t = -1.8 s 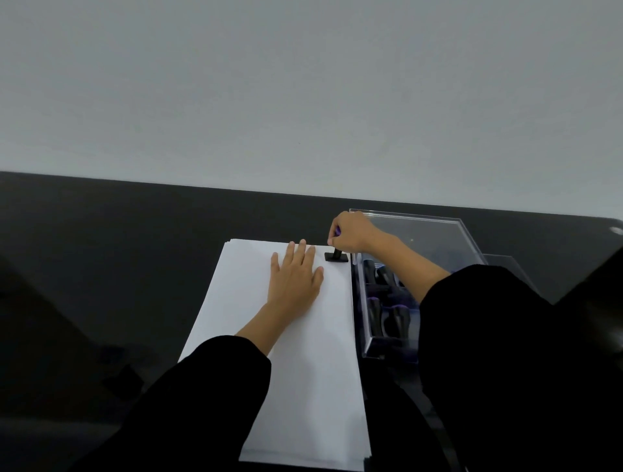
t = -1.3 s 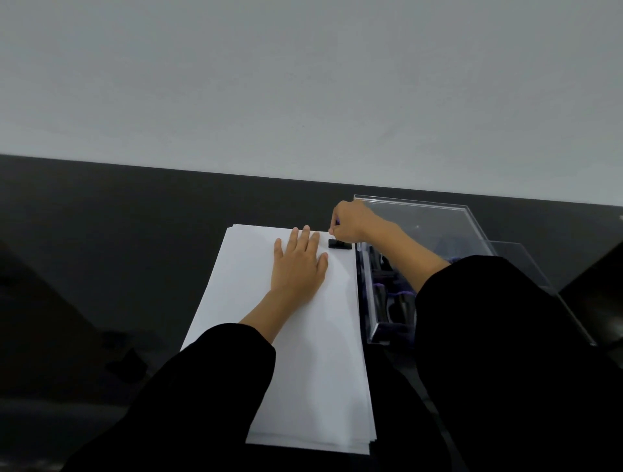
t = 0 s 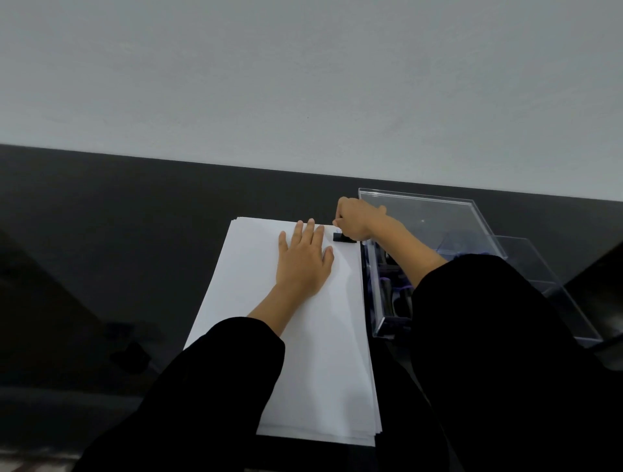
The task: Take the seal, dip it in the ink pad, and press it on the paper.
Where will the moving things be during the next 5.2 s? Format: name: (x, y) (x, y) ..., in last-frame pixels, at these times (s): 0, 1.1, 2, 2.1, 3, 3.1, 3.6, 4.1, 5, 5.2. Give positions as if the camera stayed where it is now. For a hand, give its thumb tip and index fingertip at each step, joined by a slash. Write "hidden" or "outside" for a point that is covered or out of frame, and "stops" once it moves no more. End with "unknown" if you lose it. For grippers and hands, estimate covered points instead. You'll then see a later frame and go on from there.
black rubber stamp with purple top: (342, 235) (340, 235) (404, 197) (419, 201) (452, 289) (443, 293) hidden hidden (446, 305) (446, 305)
black rubber stamp with purple top: (406, 302) (406, 302) (406, 302) (406, 302) (406, 302) (406, 302) (406, 302) (415, 278) (537, 320) (550, 373)
left hand: (329, 244)/(319, 219) (328, 242)/(318, 220) (347, 234)/(350, 220) (365, 233)/(368, 217) (446, 337)/(421, 263) (444, 333)/(421, 263) (445, 328)/(424, 260) (445, 328)/(424, 264) (498, 383)/(480, 285) (517, 442)/(491, 335)
right hand: (334, 216)/(338, 214) (336, 219)/(339, 216) (407, 176)/(404, 183) (419, 181)/(419, 186) (438, 307)/(447, 276) (433, 302)/(440, 277) (430, 288)/(439, 263) (407, 289)/(425, 283) (548, 317)/(564, 290) (567, 382)/(580, 347)

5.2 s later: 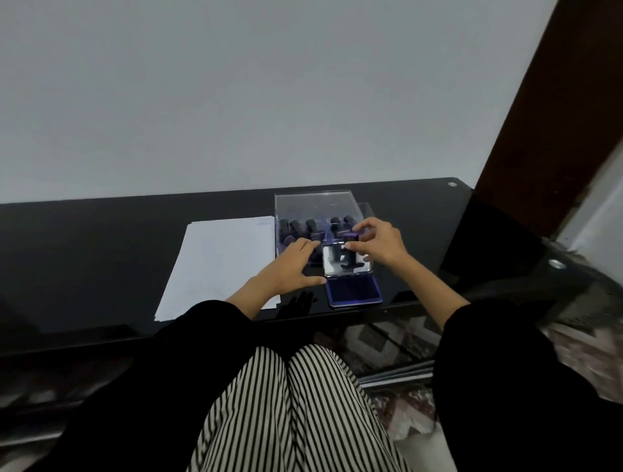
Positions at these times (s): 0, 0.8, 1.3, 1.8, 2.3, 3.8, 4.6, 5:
black rubber stamp with purple top: (349, 251) (350, 275) (344, 275) (344, 281) (342, 274) (343, 271) (293, 202) (265, 208)
left hand: (329, 278)/(320, 239) (347, 309)/(323, 268) (346, 307)/(324, 270) (345, 308)/(324, 272) (348, 309)/(324, 272) (345, 308)/(324, 271) (249, 212)/(253, 212) (245, 217)/(249, 208)
right hand: (344, 247)/(352, 233) (343, 277)/(343, 268) (335, 272)/(345, 273) (339, 280)/(341, 277) (337, 274)/(343, 270) (336, 274)/(342, 272) (284, 199)/(291, 200) (256, 203)/(262, 203)

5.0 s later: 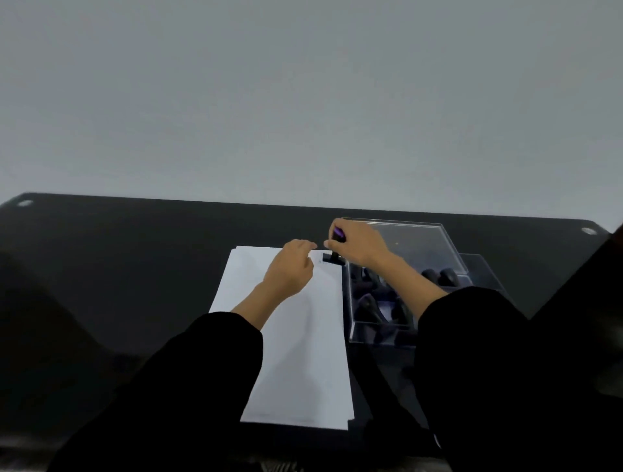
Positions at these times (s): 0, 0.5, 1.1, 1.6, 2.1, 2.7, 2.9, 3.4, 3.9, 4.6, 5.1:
black rubber stamp with purple top: (336, 247) (326, 256) (325, 259) (325, 260) (326, 258) (326, 259) (326, 258) (325, 260) (337, 240) (348, 234) (424, 253)
left hand: (307, 256)/(312, 242) (307, 268)/(303, 247) (308, 268)/(302, 247) (308, 268)/(303, 247) (308, 268)/(302, 247) (308, 268)/(302, 247) (309, 267)/(302, 247) (308, 268)/(302, 247) (308, 268)/(302, 247) (308, 266)/(304, 252) (353, 256)/(352, 239)
right hand: (325, 239)/(334, 241) (316, 245)/(323, 246) (319, 247)/(324, 245) (319, 249)/(324, 245) (319, 250)/(325, 248) (320, 251)/(325, 249) (319, 250)/(325, 249) (319, 252)/(326, 249) (332, 231)/(338, 234) (343, 223)/(347, 228) (416, 239)/(422, 244)

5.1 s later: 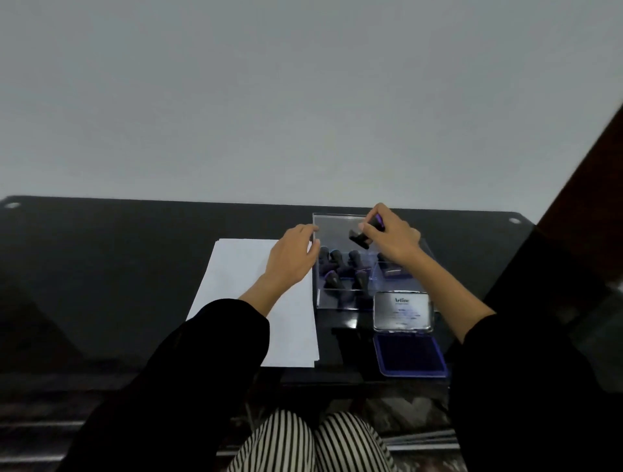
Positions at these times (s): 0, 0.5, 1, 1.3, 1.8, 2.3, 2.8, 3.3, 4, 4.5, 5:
black rubber stamp with purple top: (368, 231) (418, 307) (405, 341) (403, 346) (402, 344) (403, 344) (401, 344) (400, 339) (401, 333) (342, 248) (301, 243)
left hand: (316, 237)/(316, 224) (372, 309)/(375, 293) (369, 348)/(369, 320) (371, 350)/(370, 320) (371, 350)/(370, 321) (371, 350)/(370, 321) (371, 350)/(369, 323) (375, 351)/(370, 322) (366, 336)/(367, 324) (296, 235)/(301, 228) (282, 247)/(281, 234)
right hand: (362, 220)/(366, 224) (411, 295)/(418, 299) (399, 337)/(403, 333) (401, 342)/(400, 332) (400, 338)/(399, 332) (400, 337)/(400, 331) (400, 336)/(400, 332) (398, 332)/(399, 329) (394, 329)/(399, 326) (334, 242)/(342, 243) (297, 235)/(302, 235)

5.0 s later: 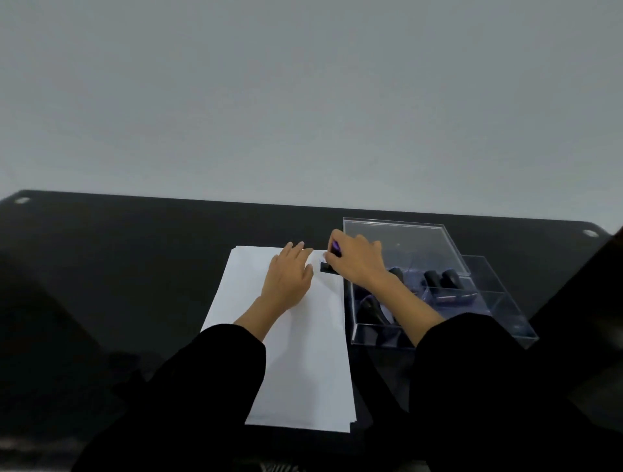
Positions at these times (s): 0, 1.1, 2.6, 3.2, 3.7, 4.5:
black rubber stamp with purple top: (333, 258) (327, 267) (328, 266) (328, 268) (329, 267) (338, 241)
right hand: (327, 248)/(334, 249) (321, 257)/(329, 255) (319, 259)/(327, 255) (323, 261)/(329, 256) (321, 260)/(329, 257) (331, 234)/(338, 233)

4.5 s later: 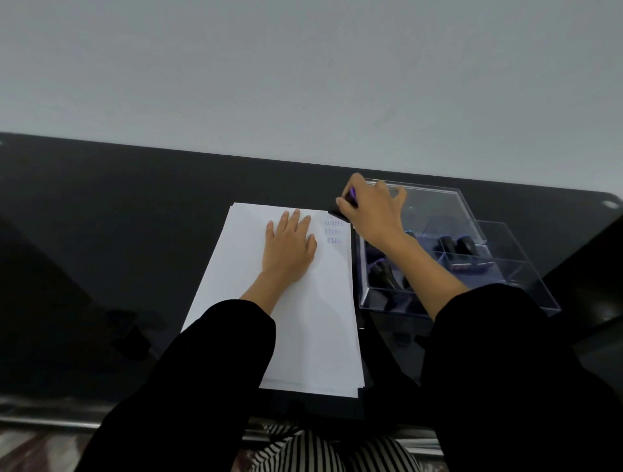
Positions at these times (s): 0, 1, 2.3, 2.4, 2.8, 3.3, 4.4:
black rubber stamp with purple top: (349, 200) (411, 210) (490, 382) (489, 383) stops
left hand: (310, 232)/(305, 211) (346, 214)/(351, 200) (475, 435)/(435, 343) (468, 427)/(434, 342) (496, 457)/(435, 341) (499, 466)/(435, 341) (501, 467)/(435, 340)
right hand: (343, 192)/(349, 192) (401, 200)/(414, 207) (484, 371)/(489, 364) (478, 365)/(487, 360) (490, 363)/(487, 366) (485, 359)/(488, 365) (484, 366)/(489, 373)

